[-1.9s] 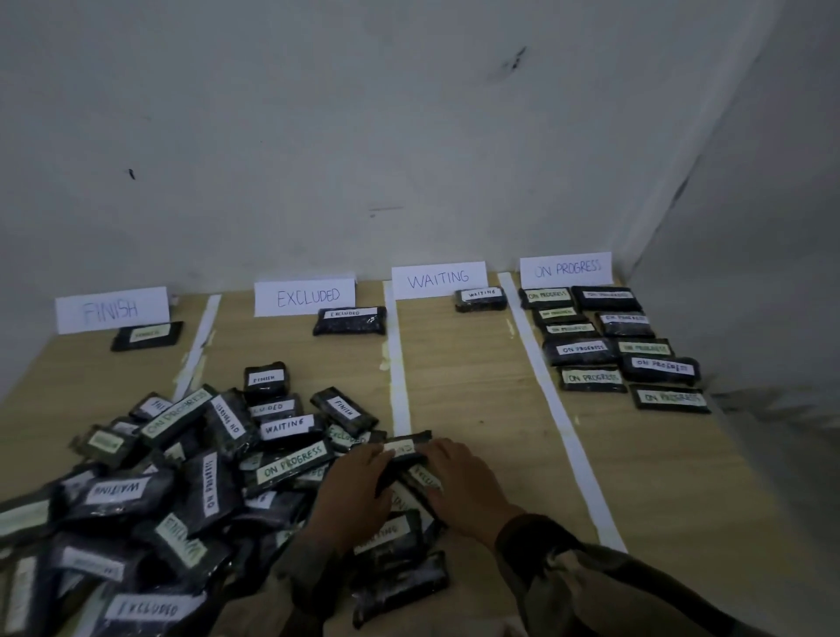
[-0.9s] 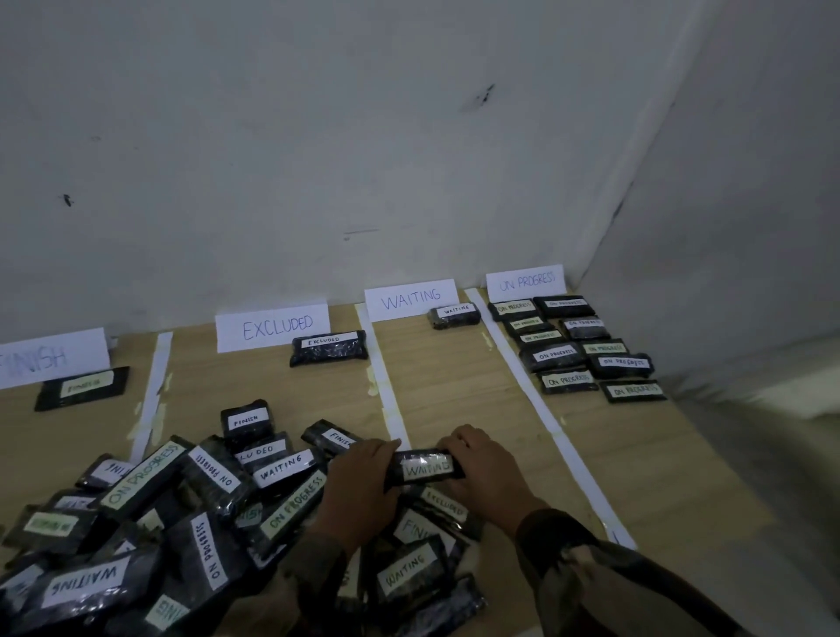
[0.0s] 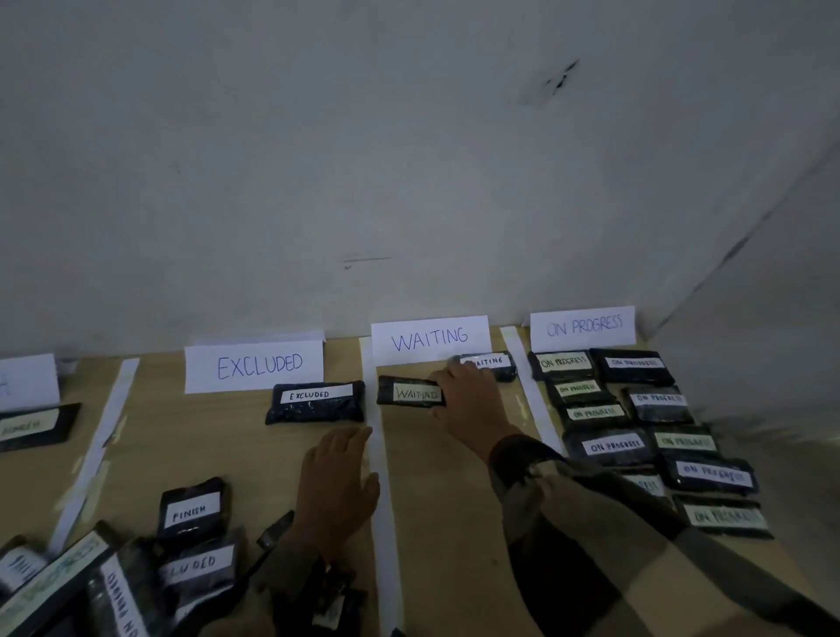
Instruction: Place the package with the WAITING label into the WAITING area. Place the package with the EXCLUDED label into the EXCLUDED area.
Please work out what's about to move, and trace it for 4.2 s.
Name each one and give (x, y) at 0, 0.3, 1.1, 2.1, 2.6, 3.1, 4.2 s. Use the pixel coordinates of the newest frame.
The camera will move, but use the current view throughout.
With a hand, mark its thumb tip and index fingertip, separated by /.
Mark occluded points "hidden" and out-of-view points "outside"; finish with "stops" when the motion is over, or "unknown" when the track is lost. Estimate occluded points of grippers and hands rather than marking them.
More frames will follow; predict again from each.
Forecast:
black package with pale yellow WAITING label: (413, 393) (405, 377) stops
black package with pale yellow EXCLUDED label: outside outside outside outside (376, 629) (292, 522) (217, 405)
left hand: (377, 482)/(369, 435) (373, 478)/(366, 436) (376, 478)/(368, 443) outside/(370, 600) (342, 626)/(350, 603) (225, 566)/(213, 500) (156, 488)/(157, 460)
right hand: (430, 400)/(432, 375) (424, 383)/(422, 363) (424, 426)/(416, 404) outside outside/(383, 607) (326, 551)/(318, 495) (239, 410)/(237, 385)

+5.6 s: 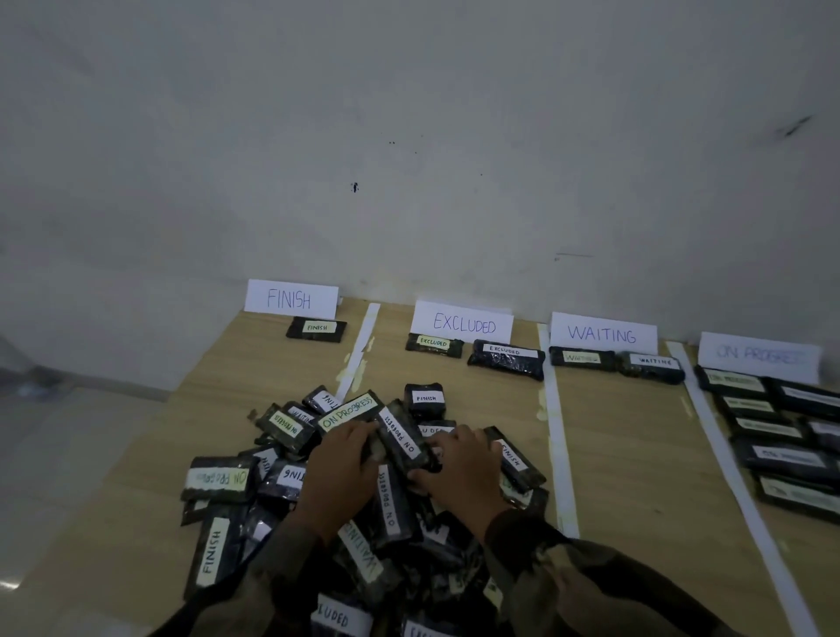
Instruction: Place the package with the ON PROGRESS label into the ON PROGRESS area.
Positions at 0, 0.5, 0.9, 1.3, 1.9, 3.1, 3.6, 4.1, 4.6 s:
black package with white ON PROGRESS label: (400, 436) (421, 422) (423, 421) (480, 444) (710, 528) (797, 532) (830, 534) stops
left hand: (373, 450)/(374, 418) (422, 438)/(422, 400) (421, 416)/(415, 416) (465, 434)/(446, 415) (630, 539)/(632, 494) (734, 563)/(735, 519) (714, 527)/(709, 484) (583, 505)/(573, 474) (457, 512)/(443, 470)
right hand: (410, 467)/(430, 442) (443, 435)/(424, 397) (421, 452)/(439, 402) (484, 473)/(495, 418) (746, 574)/(738, 514) outside/(833, 500) (829, 552)/(801, 526) (673, 541)/(648, 519) (527, 526)/(516, 497)

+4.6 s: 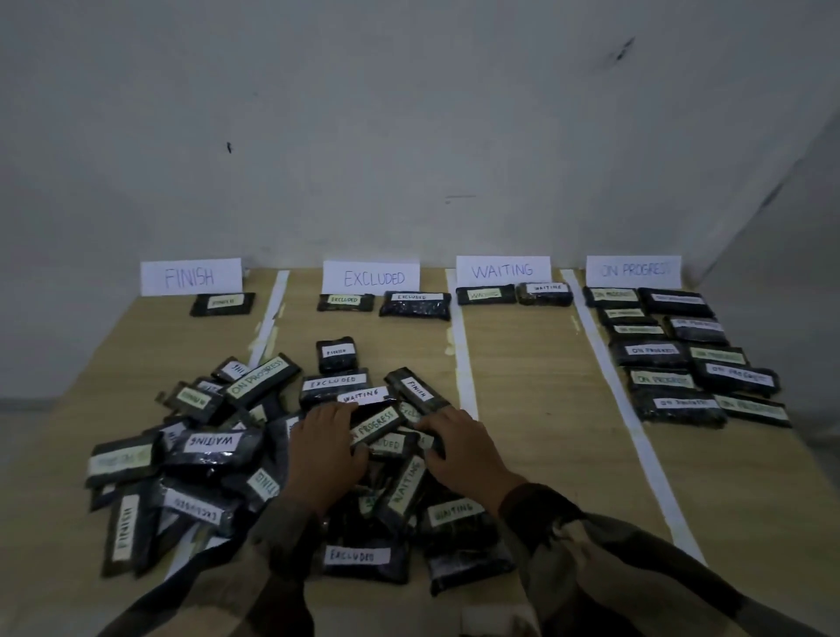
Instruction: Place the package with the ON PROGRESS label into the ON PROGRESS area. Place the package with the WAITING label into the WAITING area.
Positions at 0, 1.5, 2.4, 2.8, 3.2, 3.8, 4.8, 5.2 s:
black package with pale yellow ON PROGRESS label: (374, 424) (591, 439) (765, 445) (762, 433) (762, 433) (775, 433) stops
left hand: (363, 445)/(350, 411) (527, 466)/(516, 423) (699, 492)/(689, 457) (721, 482)/(699, 453) (709, 479)/(699, 438) (623, 465)/(606, 431) (380, 464)/(389, 454) (389, 465)/(386, 418)
right hand: (426, 444)/(417, 422) (621, 454)/(612, 420) (799, 455)/(787, 433) (795, 436)/(783, 419) (800, 439)/(783, 413) (682, 451)/(659, 426) (407, 489)/(442, 497) (395, 482)/(426, 472)

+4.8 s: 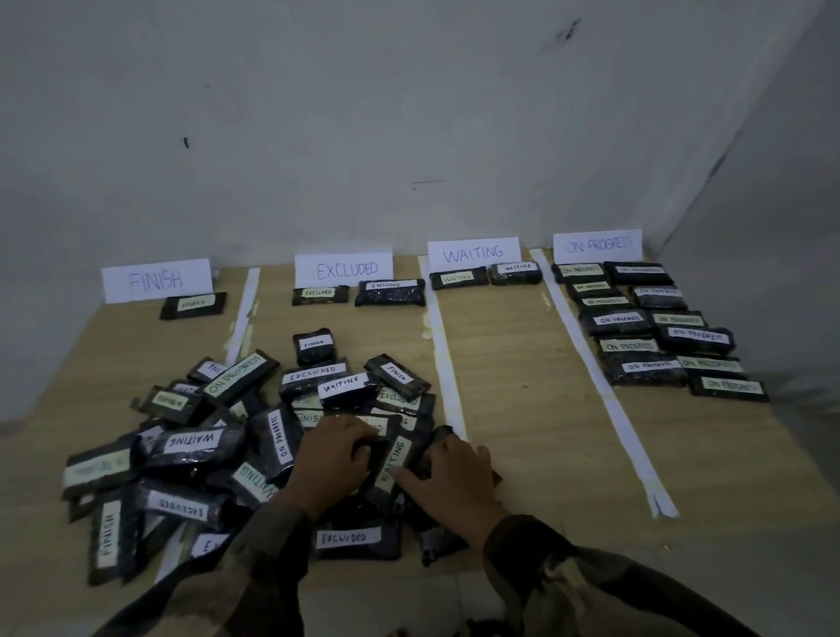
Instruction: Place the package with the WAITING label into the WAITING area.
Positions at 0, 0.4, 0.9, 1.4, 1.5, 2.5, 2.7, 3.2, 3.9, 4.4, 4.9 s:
black package with pale yellow WAITING label: (392, 465) (388, 449) (382, 429) (394, 399) (408, 394) (525, 303) (524, 296) stops
black package with pale yellow WAITING label: (441, 488) (441, 488) (441, 488) (441, 488) (441, 488) (441, 488) (441, 488) (441, 488) (441, 488) (440, 489) (451, 443)
left hand: (365, 446)/(373, 437) (373, 446)/(367, 401) (372, 414)/(380, 406) (391, 419)/(396, 416) (406, 410)/(409, 412) (486, 333)/(481, 307) (493, 329)/(487, 305) (493, 330)/(488, 305) (445, 359)/(442, 333) (421, 423)/(426, 394) (445, 446)/(445, 406)
right hand: (393, 467)/(427, 473) (380, 462)/(410, 449) (390, 422)/(392, 387) (384, 423)/(403, 386) (401, 420)/(417, 384) (539, 311)/(529, 287) (540, 300)/(529, 281) (553, 308)/(541, 296) (486, 355)/(478, 351) (443, 495)/(444, 455) (461, 458)/(461, 431)

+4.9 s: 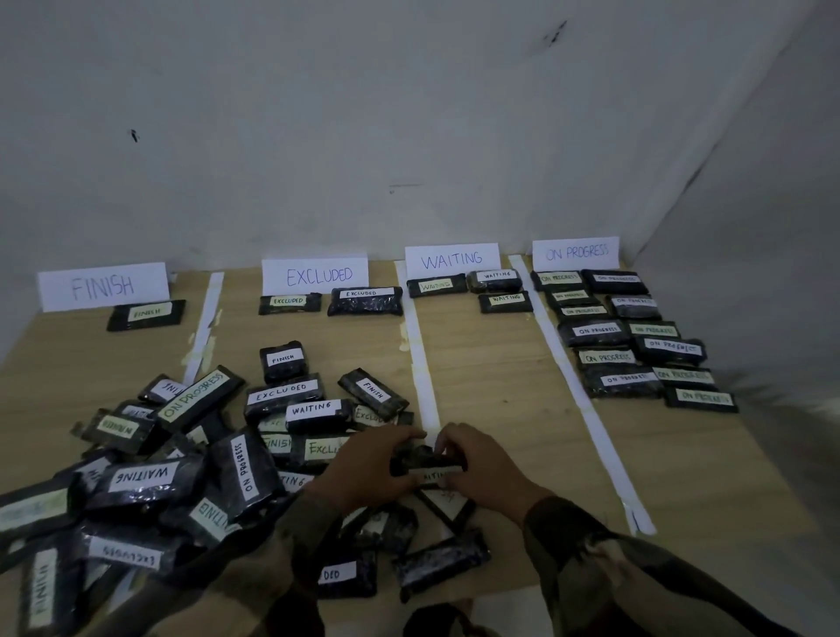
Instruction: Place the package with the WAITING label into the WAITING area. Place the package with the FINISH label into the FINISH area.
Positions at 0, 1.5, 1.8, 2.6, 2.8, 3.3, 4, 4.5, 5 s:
black package with pale yellow WAITING label: (430, 468) (445, 306) stops
black package with white FINISH label: (373, 391) (373, 391) (373, 391) (367, 384) (368, 391) (372, 372) (241, 347) (111, 343) (61, 322)
left hand: (424, 473)/(425, 428) (425, 348)/(414, 321) (422, 352)/(413, 325) (352, 372)/(361, 342) (350, 382)/(358, 352) (352, 376)/(354, 363) (178, 385)/(169, 364) (66, 386)/(52, 352) (36, 384)/(24, 355)
right hand: (441, 484)/(441, 457) (449, 313)/(449, 286) (451, 313)/(449, 290) (367, 387)/(391, 376) (368, 399)/(379, 383) (379, 379)/(370, 352) (252, 358)/(249, 325) (118, 351)/(124, 319) (62, 327)/(75, 304)

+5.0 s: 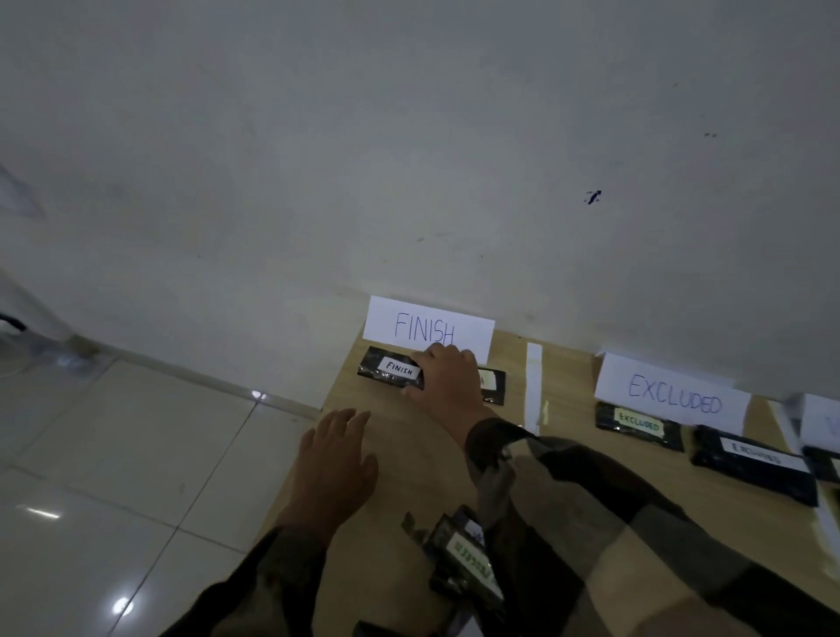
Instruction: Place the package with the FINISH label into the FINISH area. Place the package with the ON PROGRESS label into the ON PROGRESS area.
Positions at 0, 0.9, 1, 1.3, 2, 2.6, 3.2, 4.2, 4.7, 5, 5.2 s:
small black package with pale yellow ON PROGRESS label: (471, 562) (471, 562) (471, 562) (480, 565) (520, 532) (616, 580) outside outside outside outside outside
left hand: (378, 448)/(367, 403) (422, 488)/(420, 439) (433, 504)/(438, 454) (462, 549)/(474, 510) (555, 556)/(536, 519) (621, 558)/(606, 561) outside outside outside outside outside
right hand: (404, 380)/(413, 352) (477, 454)/(471, 447) (491, 486)/(485, 479) (485, 595)/(499, 543) (549, 559)/(560, 533) (630, 619)/(638, 547) outside outside outside outside outside

